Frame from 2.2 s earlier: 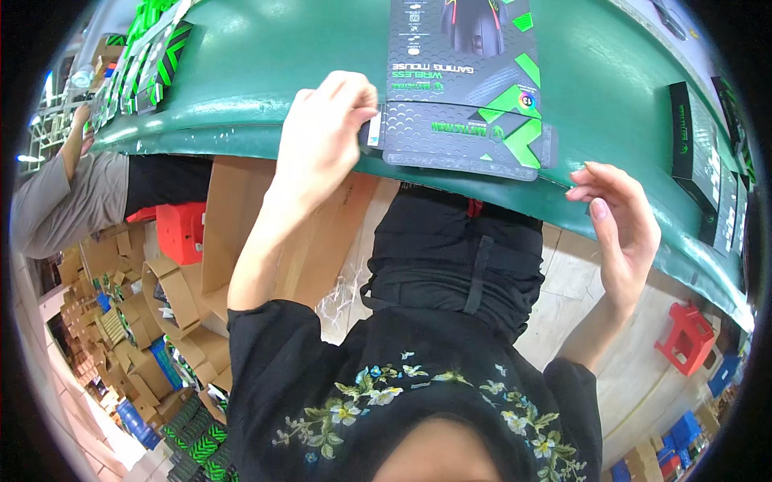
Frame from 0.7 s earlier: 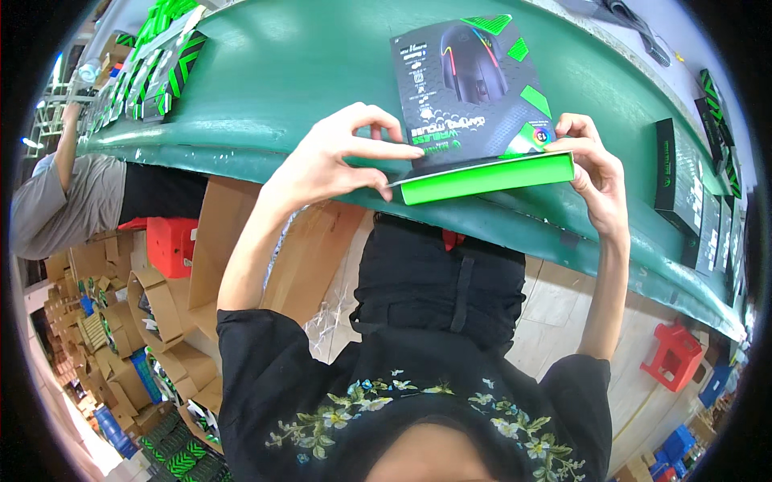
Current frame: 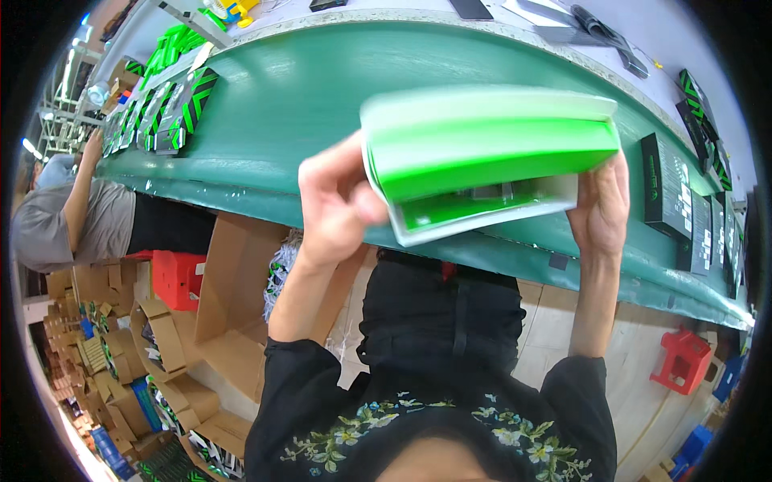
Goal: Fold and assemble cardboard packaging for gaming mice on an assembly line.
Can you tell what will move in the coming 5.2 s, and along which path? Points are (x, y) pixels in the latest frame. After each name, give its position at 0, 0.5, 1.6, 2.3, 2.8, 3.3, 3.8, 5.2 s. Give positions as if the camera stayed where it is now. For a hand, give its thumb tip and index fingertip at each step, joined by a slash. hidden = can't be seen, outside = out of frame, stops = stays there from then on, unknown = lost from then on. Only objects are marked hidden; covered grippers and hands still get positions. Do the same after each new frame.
black and green gaming mouse box: (485, 169) (472, 164) (515, 189) (521, 171) (544, 172) (624, 169) (630, 179) (630, 179)
black and green gaming mouse box: (187, 108) (187, 108) (187, 108) (187, 108) (187, 108) (187, 108) (187, 108) (363, 134)
left hand: (384, 217)/(401, 129) (356, 161)/(366, 133) (466, 231)/(481, 173) (498, 169)/(489, 106) (538, 180)/(493, 97) (445, 164)/(421, 141) (397, 176)/(389, 179) (303, 194)/(300, 174)
right hand: (608, 150)/(573, 113) (586, 201)/(555, 155) (623, 245)/(601, 211) (584, 188)/(598, 140) (603, 189)/(618, 136) (659, 127)/(669, 112) (516, 147)/(509, 119) (450, 169)/(444, 155)

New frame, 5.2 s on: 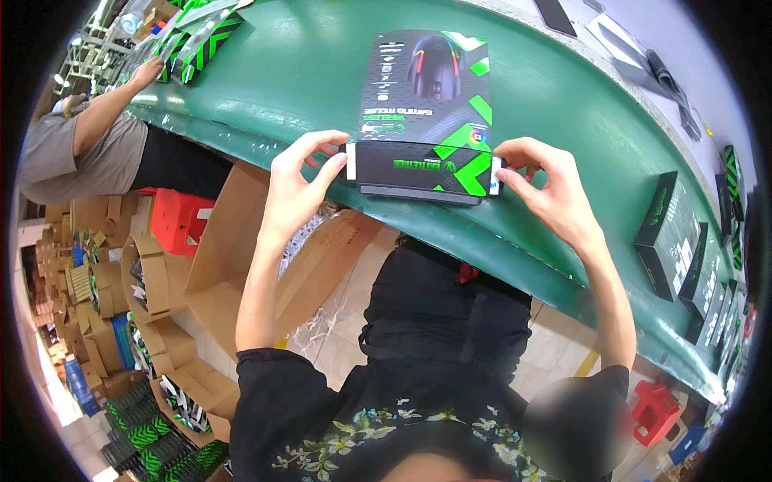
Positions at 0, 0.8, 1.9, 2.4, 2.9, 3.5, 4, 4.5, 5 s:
black and green gaming mouse box: (426, 111) (438, 115) (459, 122) (464, 127) (469, 133) (471, 134) (471, 130) (471, 93) (460, 107)
white tape backing strip: (496, 176) (508, 180) (318, 311) hidden hidden hidden hidden hidden hidden
white tape backing strip: (351, 161) (370, 165) (388, 169) (391, 172) (321, 225) hidden hidden hidden hidden
left hand: (343, 157)/(345, 135) (372, 146)/(367, 139) (385, 155)/(381, 148) (385, 149)/(385, 149) (306, 209)/(303, 208) (356, 181)/(389, 155) (390, 181)/(418, 163) (349, 32)/outside (365, 56)/(353, 12)
right hand: (504, 172)/(502, 156) (519, 164)/(525, 159) (347, 315)/(329, 287) (461, 257)/(450, 222) (560, 210)/(562, 187) (551, 198)/(531, 157) (539, 219)/(526, 182) (590, 101)/(564, 50) (582, 98)/(552, 52)

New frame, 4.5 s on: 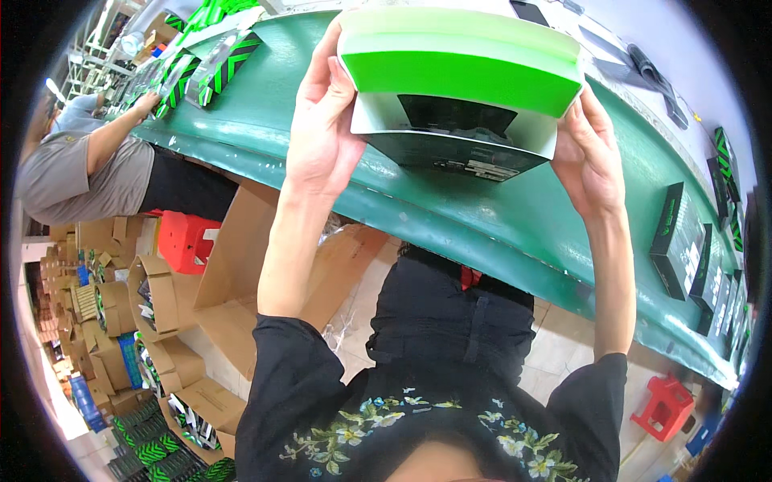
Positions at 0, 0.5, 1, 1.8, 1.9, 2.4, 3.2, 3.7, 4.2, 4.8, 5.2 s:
black and green gaming mouse box: (458, 108) (450, 123) (469, 156) (506, 161) (514, 156) (494, 157) (491, 174) (520, 180) (521, 185) (540, 192) (529, 140)
left hand: (337, 60)/(347, 21) (353, 83)/(340, 39) (368, 169)/(383, 165) (464, 165)/(453, 133) (476, 169)/(467, 132) (418, 163)/(354, 88) (416, 225)/(433, 156) (457, 201)/(477, 173) (467, 201)/(483, 171) (521, 201)/(498, 146) (464, 80)/(460, 52)
right hand: (570, 107)/(544, 59) (564, 105)/(533, 61) (598, 178)/(543, 131) (586, 181)/(583, 144) (599, 178)/(606, 134) (579, 175)/(595, 125) (577, 222)/(576, 174) (613, 215)/(596, 183) (616, 207)/(597, 171) (623, 209)/(610, 155) (560, 103)/(580, 69)

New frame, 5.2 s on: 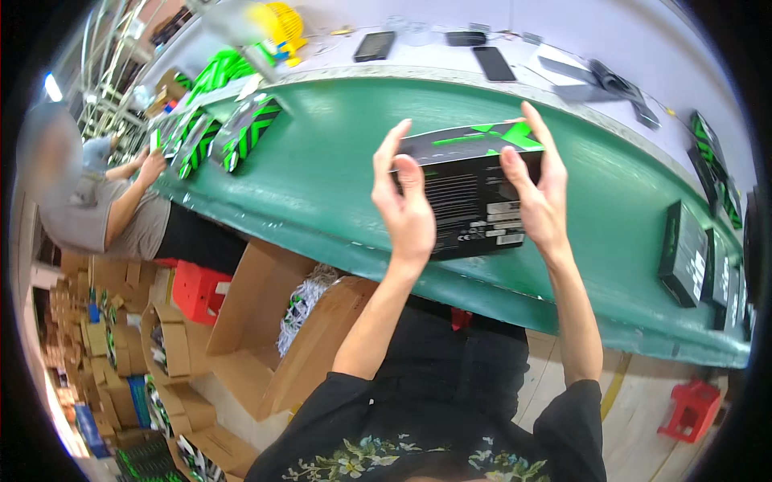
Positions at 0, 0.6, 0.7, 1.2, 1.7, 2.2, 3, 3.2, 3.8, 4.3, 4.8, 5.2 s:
black and green gaming mouse box: (470, 190) (640, 222) (631, 219) stops
black and green gaming mouse box: (245, 130) (245, 130) (245, 130) (257, 129) (401, 190) (425, 206) (414, 207) (421, 210) (432, 230) (432, 230) (448, 218) (447, 208)
white tape backing strip: hidden hidden hidden hidden (355, 249) (374, 258) (350, 253) (356, 251) (295, 291) hidden hidden hidden
white tape backing strip: hidden hidden hidden hidden (464, 220) (497, 238) (479, 259) (487, 259) (367, 355) hidden hidden hidden
left hand: (406, 152)/(409, 124) (343, 194)/(334, 168) (287, 189)/(277, 160) (254, 168)/(243, 150) (443, 283)/(444, 234) (371, 253)/(367, 239) (346, 241)/(343, 232) (351, 237)/(350, 233) (293, 284)/(288, 282) (280, 289)/(278, 293) (362, 249)/(408, 241) (379, 258)/(402, 235)
right hand: (500, 150)/(522, 110) (667, 159)/(663, 139) (561, 167)/(556, 145) (501, 216)/(507, 202) (480, 226)/(481, 200) (500, 228)/(503, 220) (483, 248)/(488, 242) (495, 253)/(498, 249) (370, 340)/(364, 333) (408, 352)/(397, 340) (539, 273)/(503, 234) (521, 266)/(500, 247)

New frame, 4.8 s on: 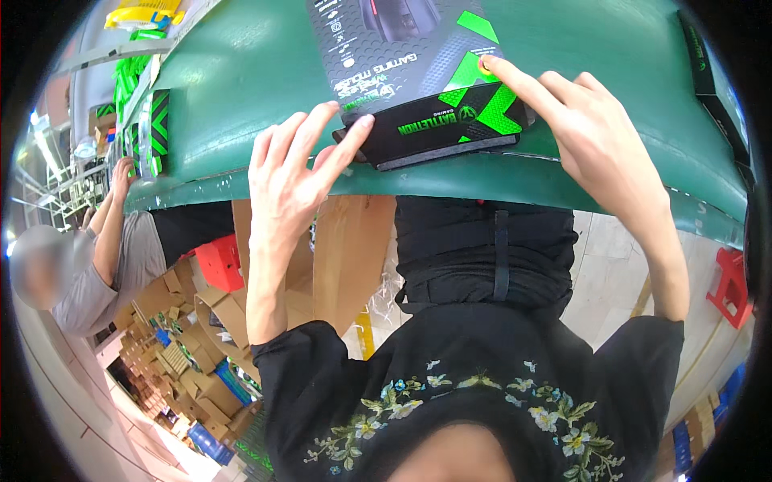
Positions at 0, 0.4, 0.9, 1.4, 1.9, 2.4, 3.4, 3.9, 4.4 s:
black and green gaming mouse box: (416, 70) (405, 57) (316, 31) (315, 41) (337, 23) (346, 25) (399, 17) (488, 20) (695, 65)
left hand: (317, 155)/(367, 121) (338, 159)/(347, 120) (195, 98)/(156, 73) (163, 157)/(185, 129) (194, 145)/(199, 75) (228, 122)/(188, 58) (254, 126)/(213, 47) (277, 29)/outside (305, 57)/(298, 35)
right hand: (573, 120)/(500, 70) (545, 115)/(501, 91) outside outside outside outside (601, 37)/outside outside unknown

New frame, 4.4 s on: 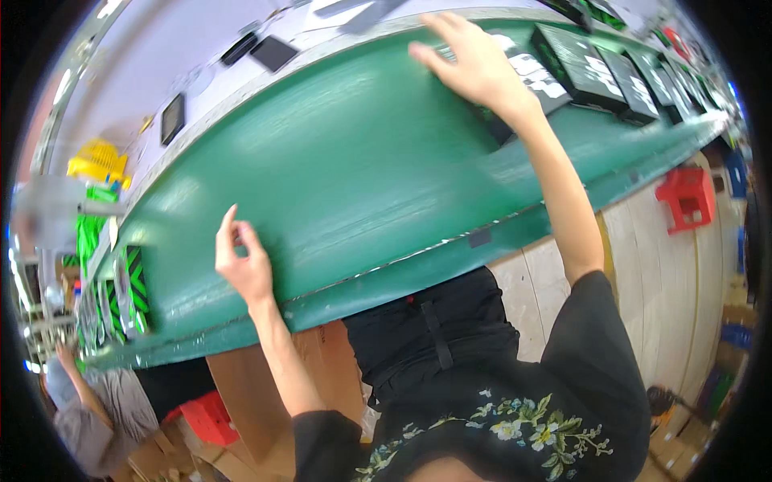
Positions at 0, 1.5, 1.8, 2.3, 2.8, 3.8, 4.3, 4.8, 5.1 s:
black and green gaming mouse box: (521, 90) (542, 101) stops
black and green gaming mouse box: (130, 289) (135, 271) (172, 259) (254, 239) (247, 263) (265, 261) (267, 267) (295, 265) (302, 261)
white tape backing strip: hidden hidden hidden hidden (274, 316) (273, 324) (237, 386) hidden hidden
white tape backing strip: hidden hidden hidden (328, 233) (345, 223) (366, 261) (370, 256) (399, 238) (403, 238)
left hand: (243, 224)/(235, 207) (148, 310)/(139, 303) (206, 256)/(196, 257) (288, 296)/(263, 277) (263, 308)/(260, 305) (264, 314)/(258, 313) (228, 380)/(230, 380) (232, 373)/(231, 370) (242, 354)/(236, 347)
right hand: (417, 52)/(424, 14) (380, 149)/(358, 161) (388, 159)/(359, 178) (358, 218)/(339, 201) (341, 212)/(334, 204) (358, 243)/(361, 235) (376, 242)/(368, 226) (392, 222)/(393, 214) (398, 213)/(394, 205)

